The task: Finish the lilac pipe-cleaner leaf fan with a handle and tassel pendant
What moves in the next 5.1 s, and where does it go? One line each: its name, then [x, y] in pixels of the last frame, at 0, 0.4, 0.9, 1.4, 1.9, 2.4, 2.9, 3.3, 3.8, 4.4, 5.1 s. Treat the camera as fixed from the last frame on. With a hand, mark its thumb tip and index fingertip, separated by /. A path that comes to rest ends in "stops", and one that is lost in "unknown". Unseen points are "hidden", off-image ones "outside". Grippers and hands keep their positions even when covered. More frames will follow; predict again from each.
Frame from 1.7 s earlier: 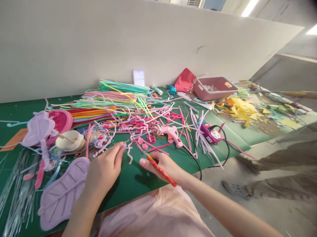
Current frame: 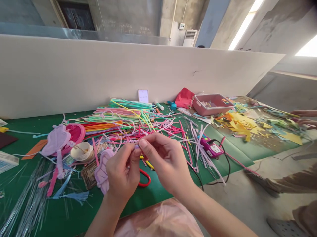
lilac pipe-cleaner leaf fan: [103, 171] [102, 171] [126, 168] [177, 172] [200, 135] [215, 139] [183, 128] [137, 134] [138, 133] [138, 135] [144, 152]
left hand: [137, 150]/[140, 159] [139, 149]/[145, 152] [114, 114]/[117, 118] [133, 130]/[137, 130] [146, 164]/[144, 163] [143, 167]/[142, 166] [148, 172]/[147, 162] [153, 164]/[151, 160] [154, 166]/[151, 163] [153, 170]/[151, 167] [158, 178]/[155, 176]
right hand: [138, 142]/[138, 150] [142, 142]/[142, 145] [146, 145]/[138, 130] [136, 139]/[135, 143] [151, 155]/[155, 158] [149, 161]/[146, 162] [153, 170]/[156, 176] [147, 179]/[153, 180] [150, 184]/[151, 180] [151, 182]/[151, 179] [152, 184]/[150, 183]

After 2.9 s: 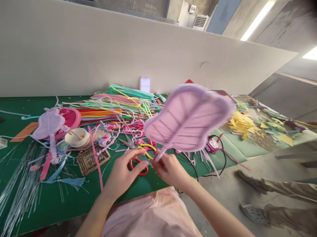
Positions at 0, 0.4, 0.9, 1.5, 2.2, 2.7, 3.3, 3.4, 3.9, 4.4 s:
lilac pipe-cleaner leaf fan: [188, 120] [137, 123] [138, 122] [138, 124] [143, 142] [114, 124] [103, 115] [105, 116] [104, 109] [94, 85]
left hand: [147, 162]/[147, 152] [152, 154]/[150, 151] [153, 156]/[149, 153] [152, 160]/[150, 158] [156, 169]/[153, 167] [142, 142]/[138, 143] [141, 140]/[134, 141] [140, 139]/[133, 140] [125, 125]/[129, 134] [116, 121]/[131, 127]
right hand: [152, 161]/[155, 167] [145, 169]/[150, 170] [147, 174]/[148, 169] [148, 171]/[149, 169] [149, 173]/[147, 172] [150, 157]/[149, 169] [153, 160]/[147, 168] [153, 161]/[146, 170] [147, 165]/[140, 164] [138, 168]/[138, 165]

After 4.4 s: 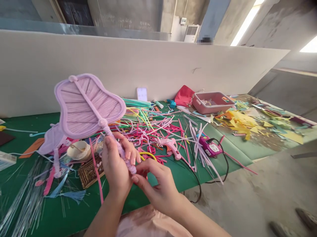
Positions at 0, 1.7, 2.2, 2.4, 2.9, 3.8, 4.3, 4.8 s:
lilac pipe-cleaner leaf fan: [88, 106] [81, 113] [91, 119] [86, 133] [117, 167] [95, 199] [95, 202] [93, 205]
left hand: [110, 134]/[123, 139] [125, 153]/[125, 163] [118, 142]/[123, 146] [122, 146]/[125, 144] [150, 173]/[155, 172] [136, 167]/[138, 169] stops
right hand: [132, 179]/[133, 175] [128, 168]/[130, 181] [134, 163]/[132, 172] [146, 154]/[143, 161] [168, 135]/[162, 141] [145, 149]/[141, 162] [144, 152]/[141, 154] [142, 151]/[142, 158]

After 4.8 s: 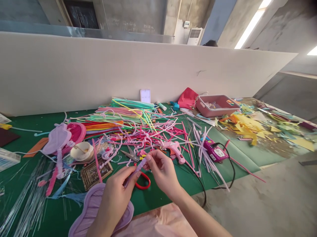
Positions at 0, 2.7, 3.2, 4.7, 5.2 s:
lilac pipe-cleaner leaf fan: [96, 209] hidden [109, 202] [128, 221] [131, 232]
right hand: [147, 155]/[146, 161] [119, 108]/[120, 106] [118, 141]/[120, 147] [142, 190]/[140, 191] [144, 192]/[141, 194]

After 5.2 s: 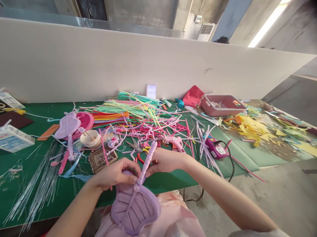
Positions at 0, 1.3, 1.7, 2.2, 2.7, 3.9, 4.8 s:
lilac pipe-cleaner leaf fan: [135, 207] [141, 212] [132, 205] [119, 209] [119, 212] [118, 220] [120, 215]
lilac pipe cleaner: hidden [154, 175] [162, 140] [128, 172] [128, 175] [126, 187] [126, 181]
left hand: [141, 183]/[141, 182] [157, 189]/[156, 186] [142, 174]/[143, 171] [119, 180]/[122, 176] [122, 180]/[126, 174] [121, 191]/[121, 187] [122, 186]/[125, 182]
right hand: [147, 177]/[144, 178] [153, 168]/[157, 167] [140, 168]/[136, 169] [131, 179]/[126, 171] [129, 176]/[127, 177] [136, 186]/[126, 190] [130, 185]/[123, 181]

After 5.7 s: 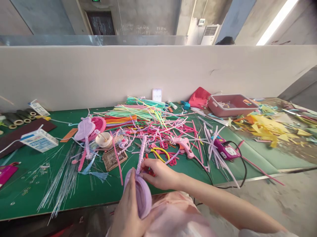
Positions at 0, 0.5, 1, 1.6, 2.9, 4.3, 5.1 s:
lilac pipe-cleaner leaf fan: [139, 194] [139, 194] [139, 205] [139, 205] [139, 205] [139, 206] [136, 212]
lilac pipe cleaner: [140, 173] [146, 162] [145, 170] [142, 172] [144, 173] [144, 173] [142, 180]
left hand: [149, 209]/[132, 172] [134, 179]/[140, 171] [144, 172]/[143, 173] [144, 169]/[144, 172] [141, 173]/[141, 173] [144, 172]/[144, 175] [141, 178]/[140, 179]
right hand: [141, 176]/[139, 176] [142, 167]/[149, 165] [146, 172]/[145, 174] [146, 173]/[141, 176] [151, 172]/[142, 175] [148, 174]/[142, 172] [142, 185]/[143, 183]

